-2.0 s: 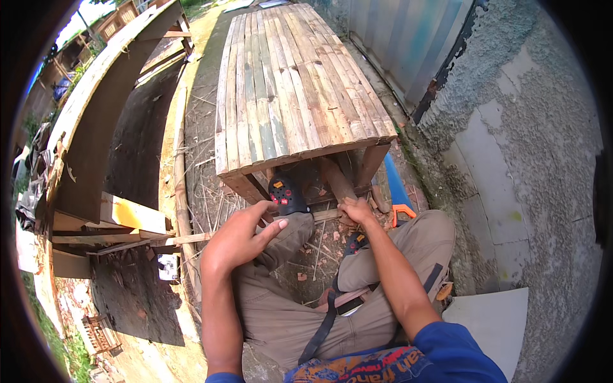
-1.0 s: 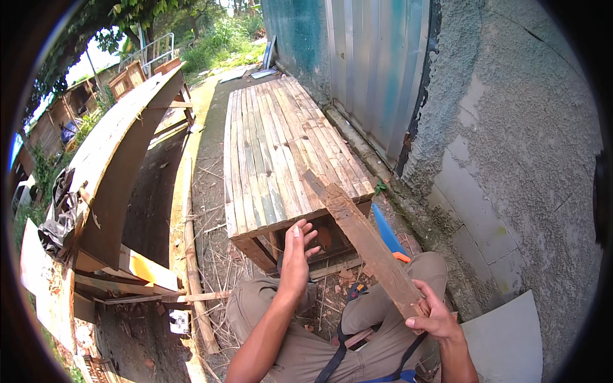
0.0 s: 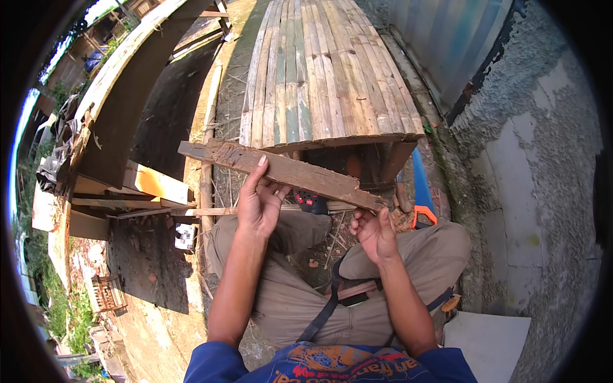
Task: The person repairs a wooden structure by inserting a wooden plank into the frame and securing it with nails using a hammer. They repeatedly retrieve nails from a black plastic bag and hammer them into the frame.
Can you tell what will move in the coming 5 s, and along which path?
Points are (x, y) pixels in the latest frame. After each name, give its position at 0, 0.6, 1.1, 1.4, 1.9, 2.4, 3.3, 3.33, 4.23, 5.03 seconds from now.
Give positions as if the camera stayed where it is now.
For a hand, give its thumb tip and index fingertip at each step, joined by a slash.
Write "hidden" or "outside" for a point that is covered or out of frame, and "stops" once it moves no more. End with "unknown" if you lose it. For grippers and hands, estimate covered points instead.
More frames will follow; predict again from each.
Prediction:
short brown wooden plank: (285, 173) (312, 199) (317, 201) (346, 201) (359, 181) (334, 163) (333, 158) stops
bamboo-slat wooden bench: (321, 72) (321, 72) (321, 72) (321, 72) (321, 72) (321, 72) (321, 72) (321, 72) (327, 93) (323, 80)
left hand: (261, 160)/(268, 158) (343, 220)/(340, 195) (342, 215)/(338, 192) (342, 238)/(333, 217) (209, 172)/(221, 165) (248, 202)/(240, 192) (233, 160)/(241, 151) (228, 147)/(237, 141) (245, 144)/(234, 142) (240, 131)/(251, 141)
right hand: (390, 209)/(360, 200) (406, 205)/(383, 190) (404, 210)/(380, 190) (404, 199)/(384, 194) (374, 167)/(384, 178) (348, 151)/(351, 167) (382, 174)/(387, 182) (391, 169)/(395, 176) (437, 133)/(422, 127) (433, 130)/(423, 130)

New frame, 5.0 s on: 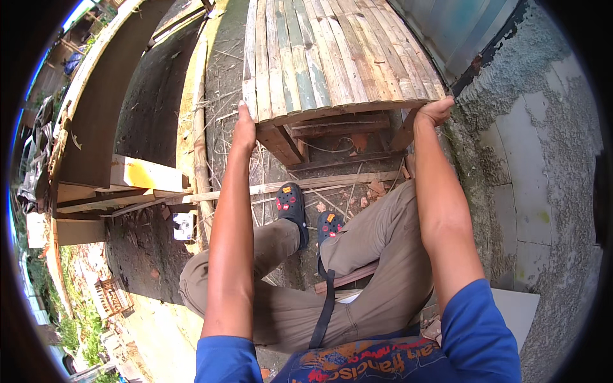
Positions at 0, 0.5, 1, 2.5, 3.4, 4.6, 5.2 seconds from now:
bamboo-slat wooden bench: (330, 48) (353, 73) (315, 74) stops
left hand: (240, 107)/(251, 117) (254, 128)/(267, 134) (262, 133)/(279, 135) (297, 140)/(297, 123) (297, 135)/(296, 116) (297, 137)/(295, 116) (294, 139)/(296, 118)
right hand: (449, 102)/(436, 102) (471, 108)/(457, 90) (468, 121)/(461, 111) (332, 125)/(358, 127) (327, 127)/(348, 129) (329, 125)/(350, 119) (329, 126)/(349, 120)

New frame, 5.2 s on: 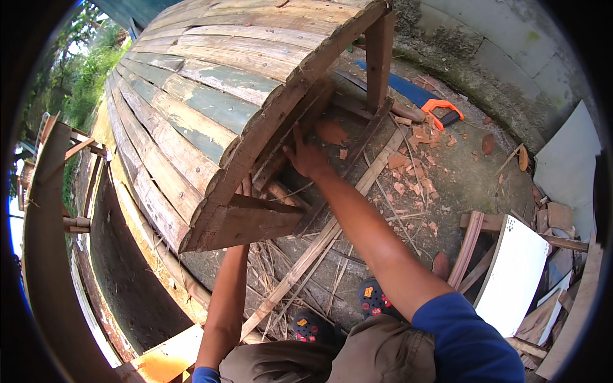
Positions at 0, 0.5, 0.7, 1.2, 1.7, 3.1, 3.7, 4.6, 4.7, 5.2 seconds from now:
short brown wooden plank: (292, 137) (234, 196) (234, 196) (234, 196) (234, 196) hidden hidden hidden hidden hidden
left hand: (265, 196)/(246, 173) (255, 241)/(247, 233) (277, 257)/(271, 251) (291, 269)/(288, 265) (289, 301)/(276, 291) unknown
right hand: (285, 148)/(298, 124) (302, 168)/(304, 148) (322, 188)/(322, 177) (342, 264)/(331, 258) (318, 268)/(305, 256) unknown

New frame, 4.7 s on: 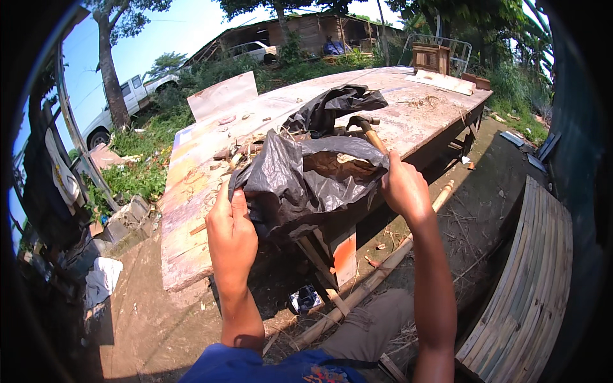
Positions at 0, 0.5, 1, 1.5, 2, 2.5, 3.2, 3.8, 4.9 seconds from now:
claw hammer with wooden handle: (377, 144) (377, 145) (393, 172) (404, 170) (447, 187) (470, 248) (484, 301) (503, 352) (512, 381)
black plastic bag of nails: (335, 105) (335, 105) (341, 107) (327, 95) (261, 89) (264, 186) (309, 78) (539, 192) (509, 313)
crumpled black plastic bag: (306, 179) (324, 192) (324, 192) (324, 192) (324, 192) (334, 197) (397, 98) (567, 231) (544, 315)
left hand: (237, 191)/(242, 185) (301, 280)/(302, 208) (339, 98)/(321, 69) (321, 69)/(316, 76) (293, 71)/(313, 25) (278, 172)/(297, 158) (299, 34)/(320, 15) (562, 163)/(564, 155) (511, 314)/(530, 293)
right hand: (384, 168)/(393, 164) (380, 165)/(390, 164) (396, 204)/(389, 189) (394, 209)/(408, 190) (438, 230)/(444, 212) (449, 279)/(457, 266) (460, 333)/(470, 320) outside/(481, 372) outside/(495, 380)

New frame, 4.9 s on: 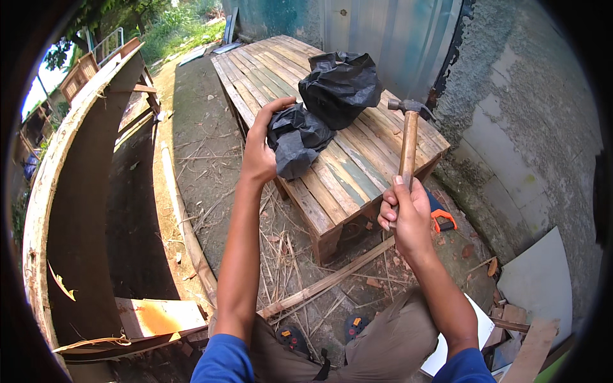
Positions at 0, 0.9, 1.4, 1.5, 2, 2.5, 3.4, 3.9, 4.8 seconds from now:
claw hammer with wooden handle: (408, 153) (383, 168) (383, 168) (383, 168) (383, 168) (383, 168) (383, 168) (383, 168) (360, 266)
black plastic bag of nails: (297, 141) (281, 144) (285, 161) (284, 143) (305, 141) (306, 132) (309, 143) stops
left hand: (302, 137)/(292, 101) (287, 138)/(285, 118) (265, 128)/(253, 104) (277, 126)/(260, 91) (285, 151)/(285, 105) (283, 155)/(290, 128) (300, 123)/(301, 111) (300, 142)/(302, 134) (321, 222)/(320, 217)
right hand: (399, 180)/(391, 178) (299, 161)/(306, 142) (318, 138)/(312, 131) (298, 153)/(294, 144) (311, 160)/(306, 145) (304, 138)/(306, 131) (321, 112)/(311, 112) (355, 118)/(367, 101) (368, 275)/(374, 258)

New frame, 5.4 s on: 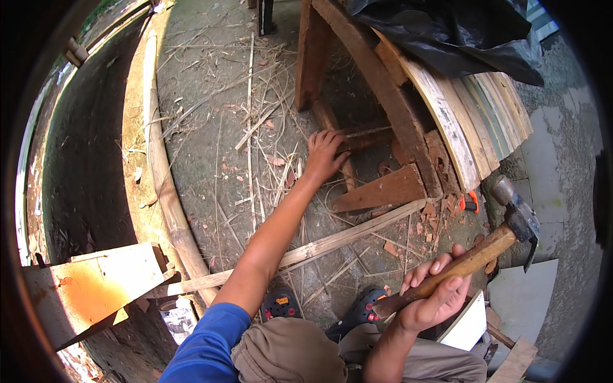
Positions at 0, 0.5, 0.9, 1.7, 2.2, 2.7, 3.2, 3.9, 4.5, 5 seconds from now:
claw hammer with wooden handle: (474, 259) (465, 258) (460, 269) (574, 196) (497, 92) (538, 82) (538, 82) (538, 82) (538, 82) (491, 97)
black plastic bag of nails: (450, 36) (450, 36) (450, 36) (450, 36) (405, 16) (400, 11) (382, 18) (383, 15) (400, 3) (400, 3)
left hand: (347, 154)/(346, 142) (347, 155)/(348, 145) (344, 137)/(341, 130) (542, 94)/(567, 74) (399, 26)/(398, 18) (390, 44)/(383, 22) (387, 25)/(373, 1) (388, 24)/(374, 2) (483, 57)/(472, 52) (320, 87)/(326, 85)
right hand: (463, 279)/(455, 244) (451, 273)/(448, 242) (423, 289)/(430, 251) (567, 201)/(563, 168) (483, 100)/(493, 86) (420, 11)/(412, 2) (392, 30)/(396, 11) outside/(426, 2) (489, 38)/(479, 28) (481, 105)/(491, 109)

